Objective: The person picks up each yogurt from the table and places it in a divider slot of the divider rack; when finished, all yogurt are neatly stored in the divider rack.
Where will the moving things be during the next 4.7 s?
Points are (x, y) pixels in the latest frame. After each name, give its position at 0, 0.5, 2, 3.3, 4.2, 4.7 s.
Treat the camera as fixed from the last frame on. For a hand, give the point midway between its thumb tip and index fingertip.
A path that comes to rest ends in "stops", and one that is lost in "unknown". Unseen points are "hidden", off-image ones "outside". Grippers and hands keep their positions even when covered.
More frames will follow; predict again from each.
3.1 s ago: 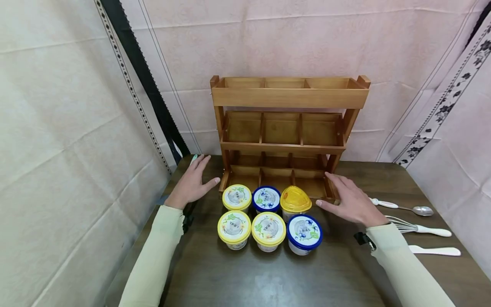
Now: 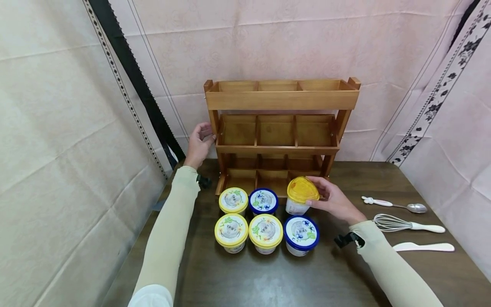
yogurt cup with triangular yellow lid: (301, 194) (312, 184) (309, 179) stops
right hand: (305, 189) (317, 178) (313, 175) (316, 171) (299, 173) (285, 180)

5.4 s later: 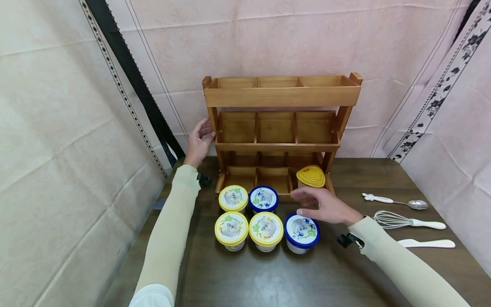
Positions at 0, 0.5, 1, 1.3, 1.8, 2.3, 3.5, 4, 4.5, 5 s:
yogurt cup with round blue lid: (302, 233) (302, 233) (302, 232) (303, 229) (301, 214) (295, 195) (280, 169) (273, 172) (274, 175) (274, 179)
right hand: (293, 204) (300, 222) (302, 227) (303, 222) (302, 207) (296, 192) (281, 166) (274, 168) (274, 172) (274, 175)

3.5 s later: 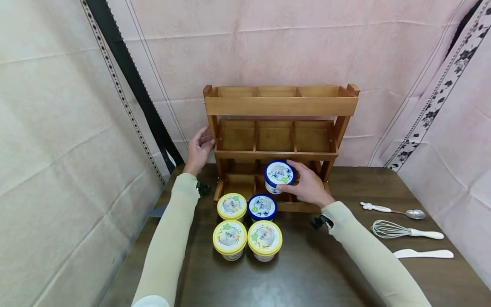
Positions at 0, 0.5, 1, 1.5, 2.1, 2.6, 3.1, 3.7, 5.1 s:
yogurt cup with round blue lid: (279, 177) (272, 179) (272, 182) (272, 185) stops
right hand: (280, 173) (273, 175) (273, 179) (273, 183) (274, 181) (273, 181) (268, 194) (266, 203) (267, 201)

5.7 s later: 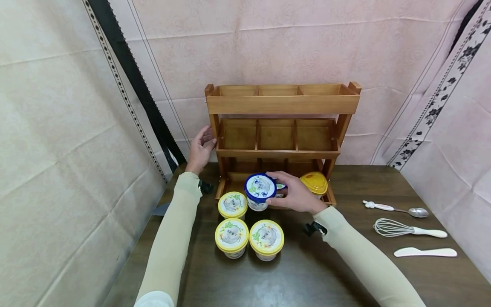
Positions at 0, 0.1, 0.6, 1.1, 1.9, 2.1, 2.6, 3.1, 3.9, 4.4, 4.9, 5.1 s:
yogurt cup with round blue lid: (259, 191) (258, 189) (254, 181) (248, 175) (239, 178) stops
right hand: (264, 187) (263, 185) (259, 177) (251, 172) (240, 176) (241, 177) (241, 176) (245, 172) (257, 188) (268, 203) (272, 224) (271, 230)

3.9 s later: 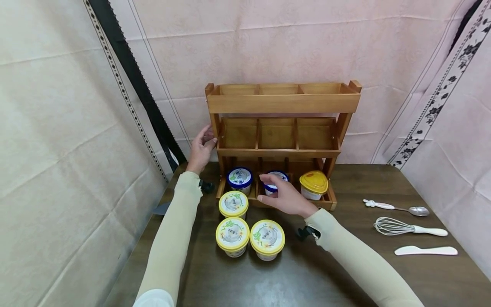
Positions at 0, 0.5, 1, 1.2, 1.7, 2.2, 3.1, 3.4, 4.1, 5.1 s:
yogurt cup with round yellow lid: (267, 240) (267, 240) (267, 240) (267, 240) (270, 241) (269, 240) (276, 227) (279, 217) (294, 185) (315, 141)
right hand: (257, 187) (269, 202) (272, 223) (272, 229) (272, 236) (272, 235) (279, 222) (283, 212) (299, 181) (321, 137)

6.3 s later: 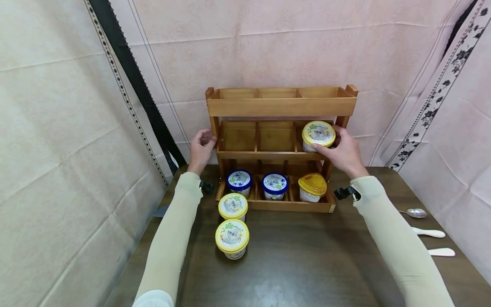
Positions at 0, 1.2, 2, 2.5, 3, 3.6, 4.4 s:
right hand: (322, 135) (308, 148) (262, 188) (246, 211) (238, 228) (235, 237) (235, 236)

